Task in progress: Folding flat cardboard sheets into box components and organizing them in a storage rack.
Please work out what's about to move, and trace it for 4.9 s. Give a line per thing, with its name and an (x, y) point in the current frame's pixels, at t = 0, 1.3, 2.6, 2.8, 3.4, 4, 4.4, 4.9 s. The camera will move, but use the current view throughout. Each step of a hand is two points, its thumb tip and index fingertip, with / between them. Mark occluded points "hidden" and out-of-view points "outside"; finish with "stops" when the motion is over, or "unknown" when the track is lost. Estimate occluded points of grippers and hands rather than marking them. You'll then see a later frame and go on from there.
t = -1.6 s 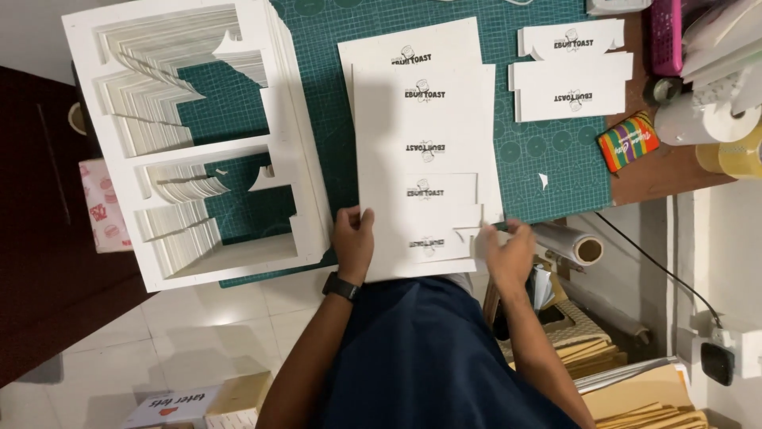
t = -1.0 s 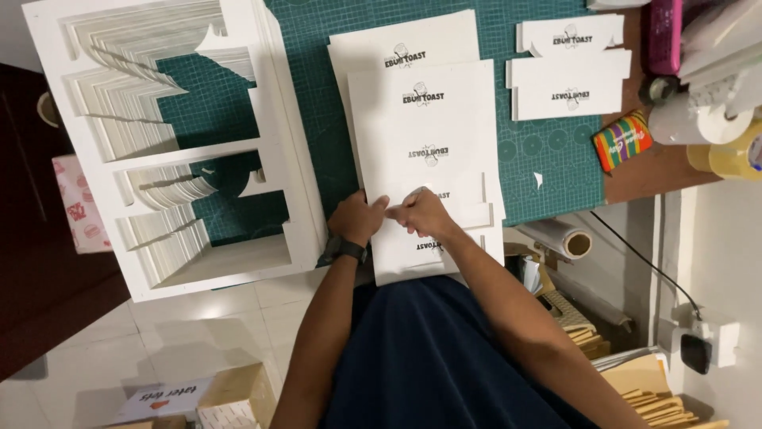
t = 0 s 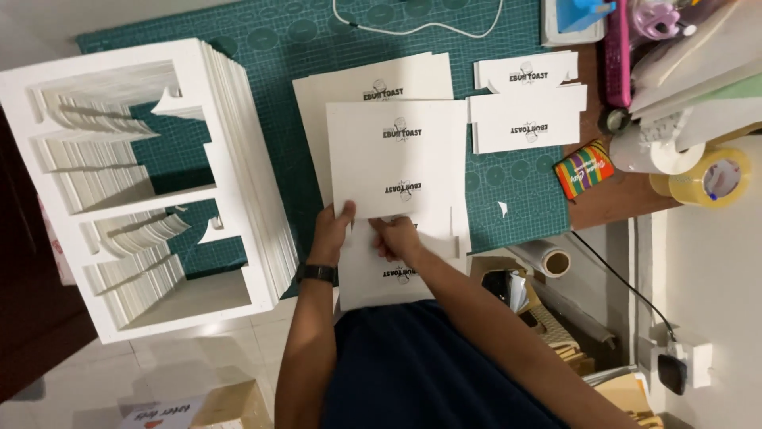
left hand: (355, 196)/(359, 205) (354, 241)/(341, 248) (352, 274)/(335, 271) (349, 276)/(339, 277) (363, 291)/(353, 290) (375, 297)/(372, 304) (372, 268)/(348, 276) (368, 271)/(358, 289)
right hand: (372, 221)/(376, 244) (358, 268)/(373, 274) (344, 268)/(367, 278) (352, 266)/(371, 274) (364, 291)/(390, 297) (358, 296)/(390, 295) (365, 294)/(387, 293) (373, 277)/(385, 284)

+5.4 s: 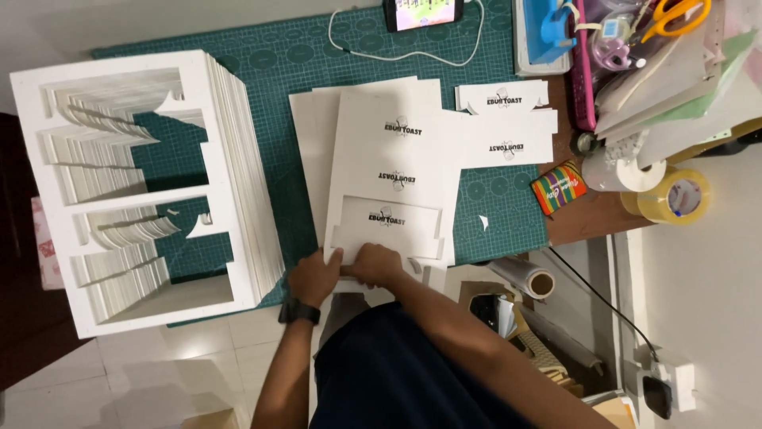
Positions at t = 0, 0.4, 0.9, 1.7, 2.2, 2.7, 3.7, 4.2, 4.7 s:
stack of white die-cut printed sheets: (394, 193) (392, 191) (387, 189) (392, 189) (392, 190) (391, 190) (377, 193) (404, 194) (413, 174)
bundle of white printed box blanks: (386, 240) (384, 238) (379, 235) (385, 235) (386, 236) (384, 238) (366, 247) (365, 262) (369, 267)
left hand: (342, 249)/(334, 269) (338, 251)/(329, 267) (338, 247)/(332, 266) (340, 252)/(332, 270) (341, 246)/(327, 265) (352, 257)/(331, 272) (314, 273)/(336, 288) (365, 273)/(364, 279) (362, 270)/(368, 271)
right hand: (351, 276)/(359, 284) (351, 273)/(356, 281) (345, 265)/(355, 272) (348, 260)/(359, 268) (342, 261)/(360, 269) (351, 261)/(357, 260) (378, 272)/(373, 256) (409, 209)/(402, 211) (428, 177)/(419, 182)

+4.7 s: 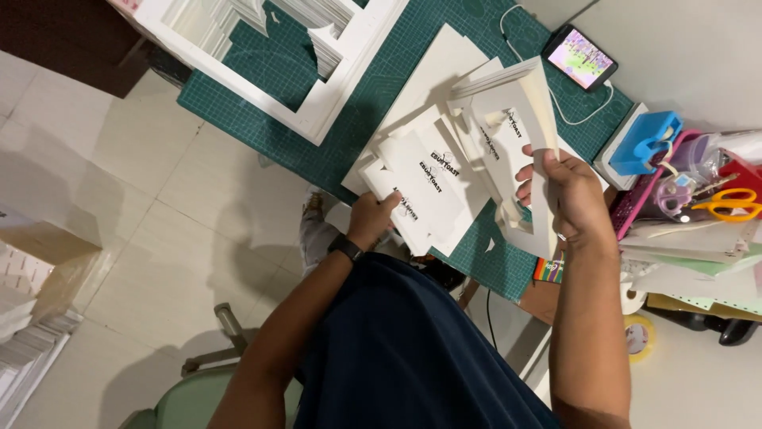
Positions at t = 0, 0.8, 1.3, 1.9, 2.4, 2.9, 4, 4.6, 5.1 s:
stack of white die-cut printed sheets: (514, 149) (469, 150) (465, 158) (506, 160) (498, 162) (459, 164) (460, 166) (479, 164) (559, 154)
bundle of white printed box blanks: (423, 188) (350, 202) (271, 242) (381, 235) (549, 240) (596, 206) (583, 190) stops
left hand: (398, 195)/(390, 205) (316, 237)/(312, 234) (237, 267)/(233, 281) (293, 229)/(298, 209) (444, 213)/(441, 201) (377, 234)/(394, 221) (383, 228)/(393, 222) (398, 217)/(402, 211) (485, 179)/(491, 171)
right hand: (546, 149)/(524, 153) (431, 203)/(431, 192) (379, 224)/(390, 202) (495, 202)/(436, 196) (555, 261)/(551, 251) (586, 231)/(572, 219) (575, 214)/(564, 209) (573, 218)/(562, 211) (579, 216)/(563, 208)

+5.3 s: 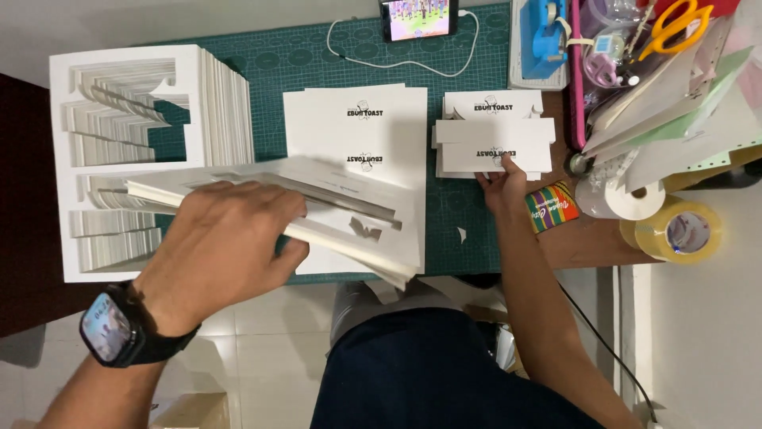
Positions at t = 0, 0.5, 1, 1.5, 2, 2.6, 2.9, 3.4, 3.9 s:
stack of white die-cut printed sheets: (292, 209) (297, 210) (286, 233) (287, 220) (290, 233) (349, 295) (347, 296) (323, 276) (338, 297)
left hand: (286, 234)/(270, 236) (302, 219)/(279, 178) (269, 182)/(289, 211) (247, 239)/(258, 211) (245, 264)/(262, 224) (161, 370)/(230, 296) (190, 375)/(230, 324) (349, 297)/(299, 271) (353, 303)/(355, 272)
right hand: (503, 155)/(501, 149) (493, 207)/(490, 211) (370, 320)/(384, 246) (365, 280)/(360, 255) (394, 265)/(393, 246) (488, 263)/(468, 260) (430, 256)/(401, 263) (352, 269)/(333, 260) (448, 258)/(471, 202)

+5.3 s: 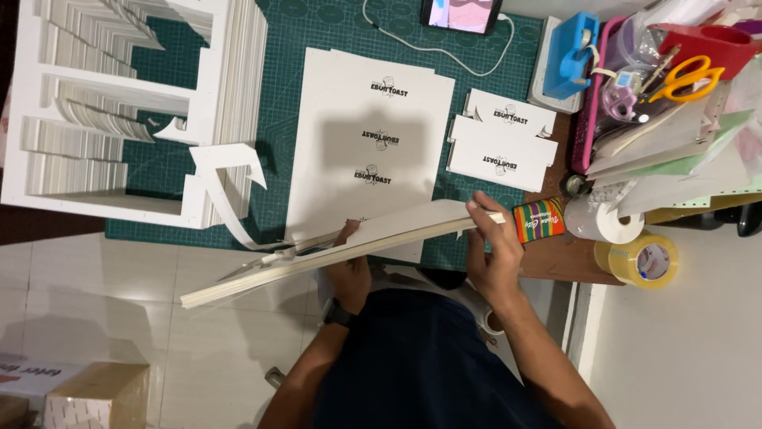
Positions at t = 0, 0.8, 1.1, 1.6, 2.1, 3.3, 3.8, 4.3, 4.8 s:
stack of white die-cut printed sheets: (345, 248) (329, 253) (329, 251) (334, 252) (330, 246) (338, 260) (310, 269) (362, 172) (371, 163)
left hand: (357, 240)/(348, 219) (356, 240)/(355, 227) (354, 241)/(351, 230) (244, 311)/(242, 303) (241, 243)/(236, 227) (252, 276)/(244, 269) (197, 178)/(162, 178) (349, 59)/(344, 59) (359, 98)/(358, 46)
right hand: (472, 223)/(468, 203) (425, 238)/(429, 221) (434, 240)/(421, 228) (432, 237)/(416, 227) (433, 236)/(419, 228) (446, 241)/(427, 238) (447, 294)/(446, 275) (398, 221)/(405, 222) (399, 214)/(415, 221)

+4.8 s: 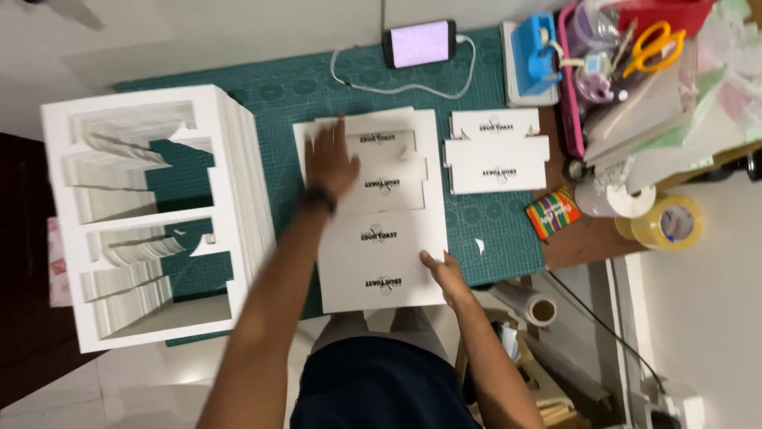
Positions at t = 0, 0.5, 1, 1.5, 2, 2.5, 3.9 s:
left hand: (353, 161)/(339, 119) (324, 282)/(319, 273) (341, 276)/(330, 267) (341, 277)/(322, 269) (337, 271)/(322, 274) (342, 281)/(321, 279) (338, 285)/(322, 285)
right hand: (421, 252)/(437, 250) (417, 245)/(443, 250) (414, 247)/(439, 254) (364, 270)/(372, 277) (343, 287)/(359, 291) (344, 295)/(361, 294) (339, 270)/(353, 285)

